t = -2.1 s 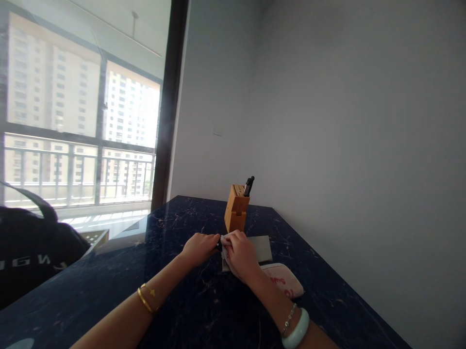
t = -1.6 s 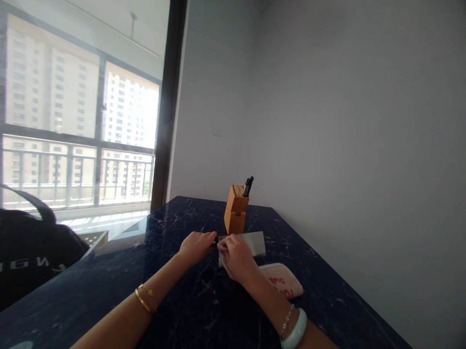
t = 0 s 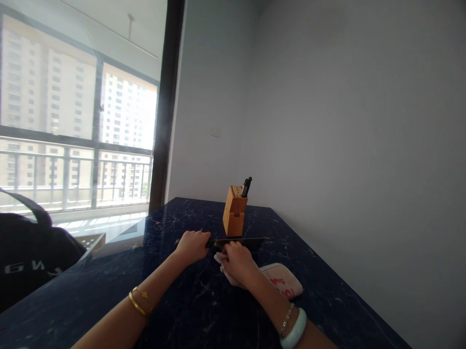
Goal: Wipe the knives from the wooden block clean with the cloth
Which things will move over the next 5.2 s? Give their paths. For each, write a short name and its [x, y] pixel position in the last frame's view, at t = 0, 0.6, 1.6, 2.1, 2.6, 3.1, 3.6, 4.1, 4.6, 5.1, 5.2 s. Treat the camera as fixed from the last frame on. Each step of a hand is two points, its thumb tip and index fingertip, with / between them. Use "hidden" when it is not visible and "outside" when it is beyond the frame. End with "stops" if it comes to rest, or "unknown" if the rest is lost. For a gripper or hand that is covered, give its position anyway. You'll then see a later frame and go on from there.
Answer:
steel cleaver with black handle: [234, 243] [220, 250] [221, 244] [224, 245] [226, 242] [228, 244] [227, 244] [227, 245] [231, 251] stops
pink cloth with red print: [272, 278] [272, 279] [255, 279] [266, 258] [271, 253] [270, 254] [275, 252] [275, 252] [268, 249] stops
left hand: [207, 245]/[207, 243] [205, 265]/[198, 267] [216, 252]/[203, 252] [215, 254]/[204, 253] [210, 259]/[204, 252] [213, 263]/[211, 255] [213, 262]/[210, 256] [214, 263]/[210, 257] [222, 267]/[216, 258] stops
right hand: [225, 257]/[224, 256] [226, 258]/[225, 257] [230, 267]/[228, 249] [256, 261]/[253, 256] [243, 260]/[239, 253] [262, 236]/[264, 233] [250, 247]/[251, 241] [247, 249]/[247, 246] [236, 245]/[237, 241] [244, 246]/[241, 240] [243, 249]/[240, 242]

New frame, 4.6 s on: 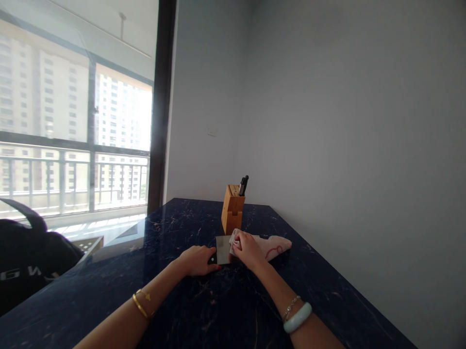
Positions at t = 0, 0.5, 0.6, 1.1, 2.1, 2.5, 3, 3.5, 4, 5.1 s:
steel cleaver with black handle: [229, 250] [228, 250] [229, 249] [229, 250] [229, 246] [231, 248] [231, 248] [231, 249] [229, 251] [219, 253]
pink cloth with red print: [266, 246] [268, 248] [268, 249] [270, 250] [272, 252] [272, 254] [273, 255] [271, 256] [270, 256] [265, 258]
left hand: [220, 266]/[214, 257] [222, 266]/[213, 258] [221, 266]/[213, 258] [222, 265]/[213, 257] [218, 262]/[211, 252] [221, 264]/[215, 253] [222, 264]/[215, 252] [225, 262]/[214, 258] [223, 258]/[212, 262] [222, 259]/[226, 258]
right hand: [234, 244]/[235, 239] [242, 245]/[239, 238] [242, 247]/[238, 241] [242, 250]/[241, 238] [244, 247]/[241, 240] [243, 237]/[241, 231] [243, 237]/[241, 228] [244, 237]/[241, 234] [242, 237]/[239, 235] [236, 240]/[233, 234]

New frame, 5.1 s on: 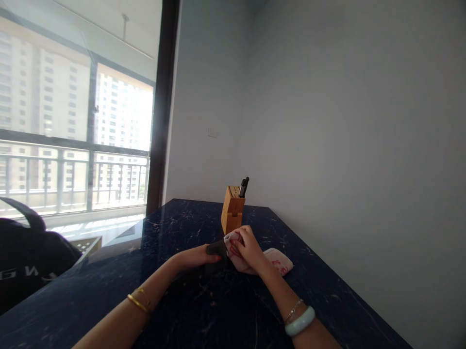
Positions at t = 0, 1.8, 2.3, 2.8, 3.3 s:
pink cloth with red print: [265, 260] [262, 263] [262, 262] [271, 263] [275, 265]
right hand: [236, 241]/[233, 235] [224, 252]/[222, 245] [226, 253]/[224, 247] [236, 251]/[234, 246] [243, 252]/[239, 245]

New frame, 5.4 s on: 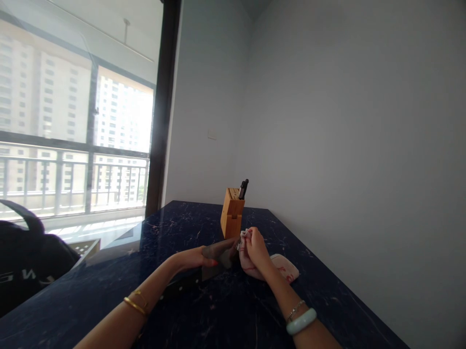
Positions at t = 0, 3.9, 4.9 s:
pink cloth with red print: [272, 266] [261, 276] [261, 276]
right hand: [248, 235]/[245, 233] [222, 254]/[214, 247] [222, 257]/[215, 248]

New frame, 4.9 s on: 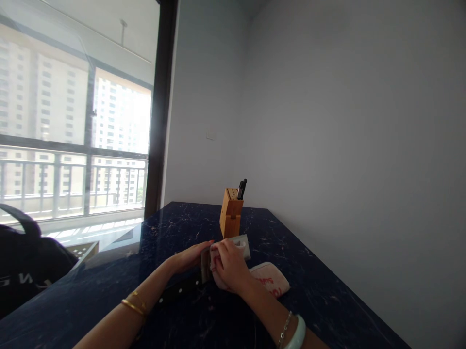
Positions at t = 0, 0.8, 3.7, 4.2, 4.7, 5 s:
steel cleaver with black handle: [213, 260] [212, 263] hidden [217, 260] [216, 251] [211, 257]
pink cloth with red print: [259, 276] [259, 276] [259, 282] [274, 282] [262, 280] [261, 279]
right hand: [220, 258]/[213, 249] [217, 253]/[210, 244] [207, 279]/[207, 277] [231, 248]/[227, 249] [209, 269]/[202, 261] [213, 262]/[206, 246]

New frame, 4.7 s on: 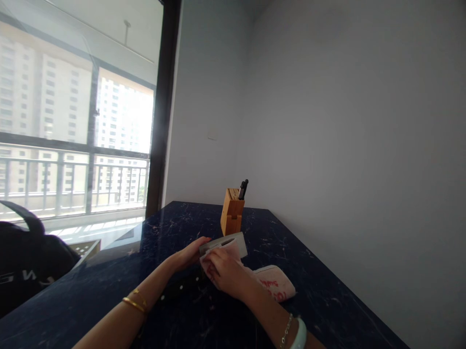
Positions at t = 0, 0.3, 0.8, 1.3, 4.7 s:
pink cloth with red print: [264, 280] [262, 279] [257, 278] [262, 278] [256, 290]
left hand: [211, 239]/[216, 250] [210, 231]/[222, 252] [206, 226]/[226, 240] unknown
right hand: [211, 268]/[204, 260] [214, 262]/[208, 246] [211, 263]/[203, 246] [229, 254]/[223, 246] [208, 276]/[203, 280]

